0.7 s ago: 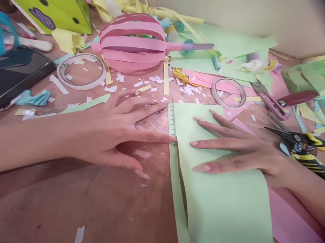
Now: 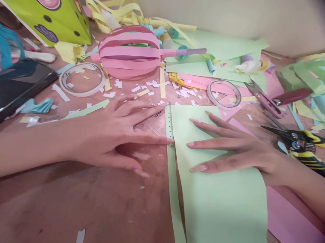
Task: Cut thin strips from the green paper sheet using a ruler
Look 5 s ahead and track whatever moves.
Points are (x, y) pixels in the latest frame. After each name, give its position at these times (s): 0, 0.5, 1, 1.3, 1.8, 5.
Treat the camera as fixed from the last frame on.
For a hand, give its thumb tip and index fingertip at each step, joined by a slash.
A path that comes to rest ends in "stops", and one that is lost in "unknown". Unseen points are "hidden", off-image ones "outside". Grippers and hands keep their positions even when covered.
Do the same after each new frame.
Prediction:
left hand: (142, 166)/(171, 141) (141, 163)/(167, 139) (146, 165)/(167, 140) (146, 166)/(167, 140) (147, 166)/(168, 137) (149, 170)/(169, 137)
right hand: (220, 179)/(196, 169) (218, 181)/(195, 165) (214, 159)/(201, 145) (212, 154)/(198, 139) (211, 157)/(198, 127) unknown

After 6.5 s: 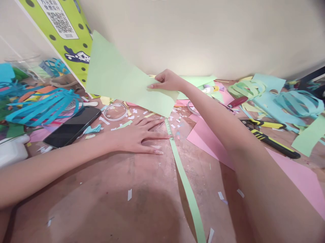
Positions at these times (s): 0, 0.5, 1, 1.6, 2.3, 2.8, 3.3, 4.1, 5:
green paper sheet: (124, 80) (174, 56) (195, 78) (218, 101) stops
thin green paper strip: (185, 182) (185, 182) (185, 182) (184, 172) (180, 137) (179, 125) (169, 125) (179, 129) (183, 124)
clear plastic triangle ruler: (164, 128) (164, 128) (164, 123) (161, 124) hidden hidden hidden (194, 132) (194, 129)
left hand: (161, 153)/(169, 136) (161, 153)/(169, 137) (159, 140)/(166, 127) (156, 130)/(163, 123) (179, 135)/(178, 148) unknown
right hand: (150, 88)/(165, 80) (168, 40)/(188, 50) unknown

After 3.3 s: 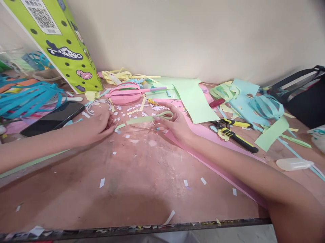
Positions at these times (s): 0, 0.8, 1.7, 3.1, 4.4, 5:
thin green paper strip: (145, 119) (153, 124) (157, 119) (159, 120) (164, 116) (158, 117)
clear plastic triangle ruler: hidden (158, 126) (160, 124) (161, 126) (166, 122) (162, 121)
left hand: (119, 121)/(110, 122) (153, 125)/(160, 128) (157, 128)/(158, 138) (160, 132)/(161, 141) (159, 118)/(161, 120) (156, 120)/(158, 118)
right hand: (155, 117)/(158, 103) (157, 118)/(161, 110) (161, 113)/(167, 98) (161, 109)/(167, 100) (168, 104)/(174, 94) (167, 117)/(162, 97)

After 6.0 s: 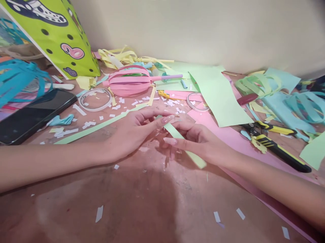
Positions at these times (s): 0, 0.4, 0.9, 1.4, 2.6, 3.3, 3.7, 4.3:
left hand: (175, 119)/(175, 121) (182, 123)/(169, 121) (177, 124)/(164, 143) (178, 125)/(163, 142) (172, 127)/(165, 144) (169, 123)/(160, 139) (179, 123)/(165, 140) (186, 123)/(165, 137)
right hand: (163, 138)/(161, 139) (167, 130)/(165, 145) (166, 135)/(167, 150) (167, 136)/(167, 150) (166, 135)/(168, 154) (169, 139)/(172, 159) (170, 139)/(166, 155) (167, 139)/(167, 155)

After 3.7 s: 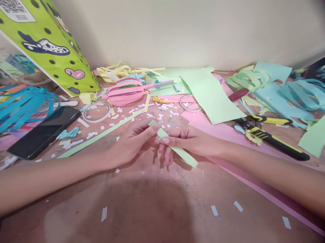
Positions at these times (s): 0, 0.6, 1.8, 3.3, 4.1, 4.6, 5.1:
thin green paper strip: (177, 148) (174, 147) (174, 148) (162, 130) (166, 131) (163, 130) (163, 127)
left hand: (167, 125)/(157, 142) (171, 124)/(156, 138) (171, 123)/(158, 138) (150, 114)/(139, 131) stops
right hand: (159, 140)/(160, 155) (157, 140)/(161, 155) (158, 138)/(162, 155) (164, 134)/(174, 152) (167, 134)/(172, 150) (166, 135)/(183, 151) (167, 133)/(188, 147)

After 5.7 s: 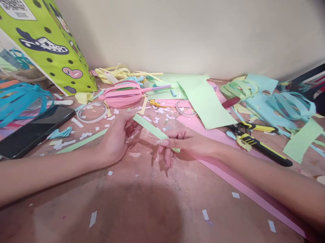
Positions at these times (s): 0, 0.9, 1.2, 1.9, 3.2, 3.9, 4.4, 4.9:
thin green paper strip: (153, 130) (152, 127) (150, 125) (148, 122) (148, 123) (141, 119) (163, 146) (166, 135)
left hand: (138, 115)/(130, 125) (133, 109)/(122, 123) (127, 108)/(120, 122) (121, 101)/(112, 118) (136, 103)/(130, 115) (125, 93)/(110, 69) (172, 141)/(157, 147) unknown
right hand: (160, 142)/(160, 154) (162, 140)/(162, 151) (162, 145)/(156, 152) (164, 147)/(158, 155) (164, 141)/(158, 152) (167, 141)/(159, 151) (167, 155)/(158, 162) (167, 140)/(171, 148)

